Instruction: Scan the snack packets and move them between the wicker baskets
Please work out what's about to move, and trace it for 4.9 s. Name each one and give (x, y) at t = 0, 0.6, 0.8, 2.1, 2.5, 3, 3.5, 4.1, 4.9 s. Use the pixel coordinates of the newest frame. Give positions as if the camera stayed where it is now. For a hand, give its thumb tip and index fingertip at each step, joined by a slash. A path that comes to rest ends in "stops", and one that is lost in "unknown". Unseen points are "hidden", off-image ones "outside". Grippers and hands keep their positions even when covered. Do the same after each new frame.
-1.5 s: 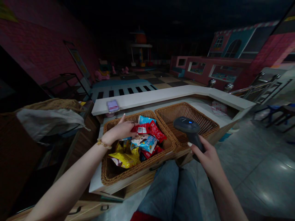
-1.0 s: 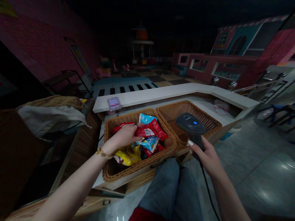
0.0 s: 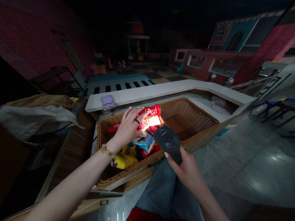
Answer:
black barcode scanner: (168, 142) (182, 136) (187, 131) (165, 129) (163, 131) (165, 130) (165, 129) (164, 129) (164, 127)
red snack packet: (150, 117) (158, 115) (172, 113) hidden (174, 129) hidden hidden hidden hidden
red snack packet: (154, 130) (154, 130) (154, 130) (145, 110) (146, 111) (150, 108) (180, 123) stops
blue snack packet: (143, 121) (143, 121) (143, 121) (143, 121) (143, 121) (143, 121) (147, 120) (145, 120) (144, 112)
left hand: (145, 126)/(149, 112) (154, 124)/(158, 110) (163, 114)/(169, 100) (143, 111)/(142, 110) (144, 112)/(144, 113) (146, 108)/(147, 107) (142, 122)/(148, 113) (142, 121)/(144, 117) (146, 113)/(145, 109)
right hand: (168, 154)/(167, 150) (177, 149)/(177, 146) (181, 144)/(182, 143) (164, 140)/(164, 135) (164, 142)/(163, 135) (165, 142)/(164, 133) (165, 141)/(164, 135) stops

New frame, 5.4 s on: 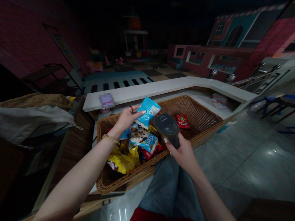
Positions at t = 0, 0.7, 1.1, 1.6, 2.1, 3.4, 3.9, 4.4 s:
black barcode scanner: (167, 128) (178, 129) (178, 130) (177, 131) (168, 136) (166, 136) (174, 135) (173, 135)
blue snack packet: (147, 112) (180, 129) (180, 129) (180, 129) (180, 129) (180, 129) hidden hidden
blue snack packet: (145, 140) (145, 140) (149, 144) (150, 135) (149, 119) (153, 116) (186, 134) (186, 134)
left hand: (147, 113)/(146, 108) (162, 116)/(164, 109) (141, 150)/(152, 139) (147, 134)/(152, 130) (146, 115)/(146, 115) (151, 110)/(153, 111) (156, 114)/(161, 111) (129, 141)/(143, 139)
right hand: (167, 141)/(166, 136) (174, 144)/(174, 140) (174, 146)/(175, 143) (173, 146)/(175, 144) (166, 151)/(165, 146) (166, 151)/(165, 146) (172, 151)/(172, 144) (171, 150)/(170, 143)

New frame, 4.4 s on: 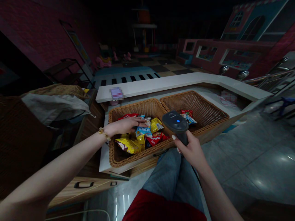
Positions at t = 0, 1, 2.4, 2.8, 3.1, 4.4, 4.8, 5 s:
black barcode scanner: (176, 125) (170, 127) (167, 129) (172, 128) (174, 127) (170, 128) stops
blue snack packet: (144, 128) (149, 112) (152, 106) (177, 103) (178, 114) stops
red snack packet: (130, 116) (130, 116) (130, 116) (130, 116) (130, 116) (149, 108) stops
left hand: (135, 130)/(148, 128) (149, 106)/(151, 109) (149, 100)/(149, 106) (169, 98)/(172, 100) (149, 103)/(151, 100) (148, 105)/(147, 109) stops
right hand: (173, 138)/(173, 132) (168, 139)/(168, 136) (167, 141)/(166, 135) (171, 141)/(170, 136) (173, 140)/(172, 135) (170, 140)/(170, 138) stops

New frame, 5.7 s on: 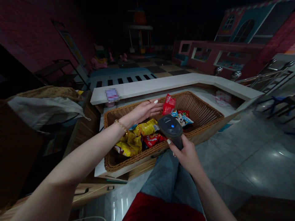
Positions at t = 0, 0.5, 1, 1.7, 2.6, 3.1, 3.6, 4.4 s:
black barcode scanner: (171, 129) (170, 129) (170, 128) (168, 128) (168, 128) (168, 128) (172, 127) (177, 126)
red snack packet: (169, 105) (186, 122) stops
blue snack packet: (133, 127) (135, 121) (138, 122) (151, 107) (150, 107) (150, 108) (149, 107) (179, 114)
left hand: (157, 103)/(161, 102) (134, 126)/(133, 118) (132, 127)/(137, 118) (145, 118)/(152, 109) (144, 118)/(149, 115) (143, 118)/(150, 115) (142, 117)/(148, 117) (170, 113)/(175, 105)

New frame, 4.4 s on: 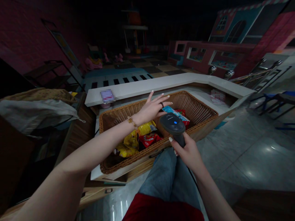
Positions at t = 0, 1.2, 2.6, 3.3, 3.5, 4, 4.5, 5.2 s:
black barcode scanner: (173, 126) (170, 122) (174, 124) (173, 124) (174, 124) (172, 125) (165, 129) (164, 129)
yellow snack packet: (147, 128) (146, 110) (167, 103) (178, 118) stops
red snack packet: (150, 139) (150, 139) (150, 139) (150, 139) (151, 139) (147, 120) (147, 113) (145, 110)
left hand: (166, 113)/(171, 105) (144, 117)/(147, 106) (161, 111)/(168, 98) (141, 146)/(157, 136) (146, 142)/(158, 137) (146, 111)/(146, 115) (140, 106)/(140, 110) (136, 106)/(134, 109)
right hand: (170, 140)/(170, 136) (166, 134)/(166, 132) (171, 138)/(171, 134) (169, 137)/(171, 136) (170, 137)/(172, 135) (168, 138)/(169, 134) (163, 141)/(163, 137) (162, 141)/(162, 137)

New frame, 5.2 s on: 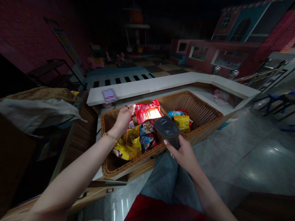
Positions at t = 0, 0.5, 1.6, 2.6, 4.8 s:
red snack packet: (148, 111) (151, 108) (171, 104) stops
yellow snack packet: (132, 134) (132, 134) (133, 133) (144, 111) (177, 110)
left hand: (139, 106)/(136, 110) (142, 101)/(141, 104) (134, 131)/(142, 126) (139, 105)/(131, 107) unknown

